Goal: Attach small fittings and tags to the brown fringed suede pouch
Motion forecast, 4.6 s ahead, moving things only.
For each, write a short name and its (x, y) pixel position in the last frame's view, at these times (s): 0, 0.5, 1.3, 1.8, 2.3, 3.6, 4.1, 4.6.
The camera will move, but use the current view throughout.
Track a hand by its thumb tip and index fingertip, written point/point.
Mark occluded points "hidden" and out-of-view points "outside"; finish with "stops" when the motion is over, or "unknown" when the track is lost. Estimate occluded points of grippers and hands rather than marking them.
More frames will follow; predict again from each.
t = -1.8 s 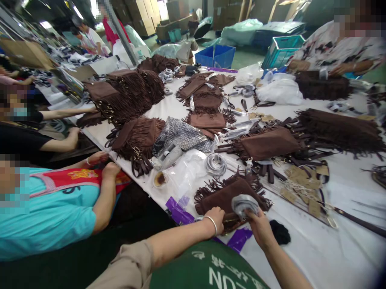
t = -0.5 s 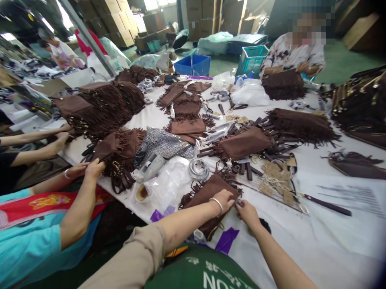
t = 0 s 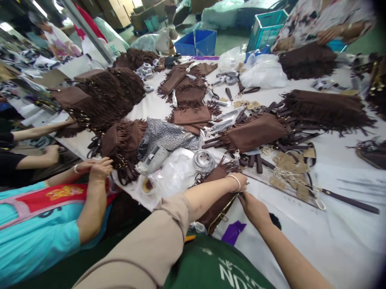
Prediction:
brown fringed suede pouch: (216, 199) (223, 195) (217, 193) stops
coiled strap in grey wrapping: (197, 228) (197, 228) (210, 261) (206, 266) (205, 261) (201, 253) (206, 252) (214, 244)
left hand: (246, 187)/(244, 187) (237, 174)/(233, 173) (217, 228)/(218, 239) (215, 226)/(219, 236) (215, 234)/(219, 241) (215, 225)/(214, 233) (214, 227)/(213, 232) (213, 228)/(211, 229)
right hand: (239, 197)/(241, 194) (229, 227)/(227, 221) (221, 232)/(220, 236) (216, 238)/(217, 240) (216, 228)/(218, 236) (215, 231)/(217, 234) (216, 230)/(215, 230) (222, 223)/(225, 228)

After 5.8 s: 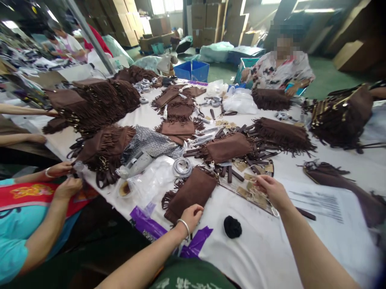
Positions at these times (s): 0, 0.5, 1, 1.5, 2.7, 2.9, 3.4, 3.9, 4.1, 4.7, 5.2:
kraft paper hang tag with string: hidden (220, 203) (220, 203) (218, 201) (232, 247) (222, 247) (201, 247) (179, 229) (172, 223) hidden hidden
left hand: (201, 213)/(204, 212) (203, 210)/(207, 209) (216, 209)/(218, 206) (211, 210)/(214, 208) (230, 248)/(235, 233) (213, 281)/(228, 283) (180, 271)/(187, 259) (174, 261)/(175, 258) (153, 229)/(155, 230) (163, 238)/(165, 241) (165, 244)/(174, 238)
right hand: (258, 179)/(256, 180) (250, 184)/(250, 186) (276, 182)/(274, 181) (220, 211)/(219, 208) (228, 257)/(229, 256) (212, 279)/(213, 282) (183, 269)/(186, 270) (182, 245)/(185, 244) (187, 237)/(190, 235) (162, 246)/(162, 232) (171, 244)/(169, 245)

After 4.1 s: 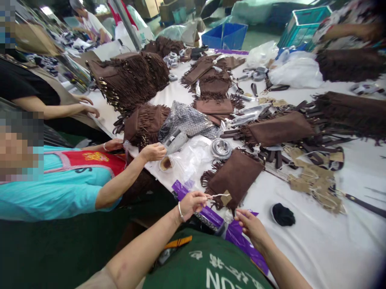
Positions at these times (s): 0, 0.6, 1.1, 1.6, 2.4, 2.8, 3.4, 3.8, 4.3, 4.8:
coiled strap in grey wrapping: hidden hidden hidden (226, 222) (222, 220) (223, 220) (222, 221) (220, 221) stops
left hand: (207, 200)/(207, 202) (222, 210)/(220, 213) (225, 216)/(229, 211) (199, 181)/(201, 181) (225, 209)/(221, 211) (226, 208)/(223, 210) (227, 209)/(223, 212) (225, 211)/(224, 215) (221, 211)/(222, 215) (222, 210)/(222, 214)
right hand: (236, 213)/(237, 211) (221, 217)/(216, 204) (228, 217)/(223, 217) (239, 214)/(236, 213) (226, 214)/(226, 211) (227, 216)/(226, 210) (226, 213)/(226, 209) (228, 210)/(225, 213) stops

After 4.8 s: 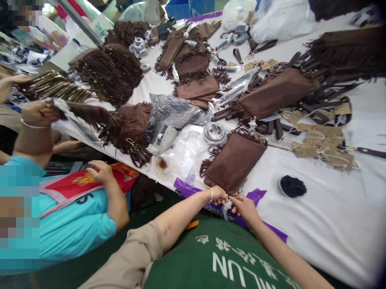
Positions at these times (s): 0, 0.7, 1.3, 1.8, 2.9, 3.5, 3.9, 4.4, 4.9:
left hand: (228, 198)/(228, 203) (228, 196)/(230, 203) (228, 201)/(229, 205) (231, 201)/(230, 207) (229, 201)/(230, 208) (231, 204)/(228, 210) (232, 204)/(229, 211) (229, 204)/(230, 211) (234, 204)/(231, 206)
right hand: (231, 197)/(230, 201) (231, 198)/(231, 200) (231, 200)/(231, 204) (231, 201)/(231, 205) (233, 202)/(231, 204) (230, 203)/(232, 207) (231, 205)/(232, 209) (233, 206)/(231, 208) (240, 208)/(241, 211)

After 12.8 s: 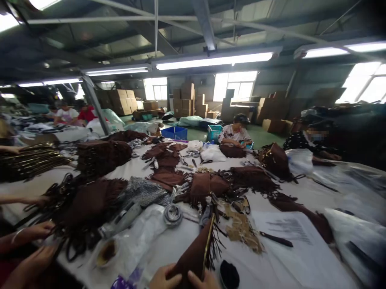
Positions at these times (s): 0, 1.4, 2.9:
brown fringed suede pouch: (194, 257) (182, 244) (184, 245)
left hand: (182, 274)/(188, 267) outside/(175, 286) (184, 254)/(184, 258)

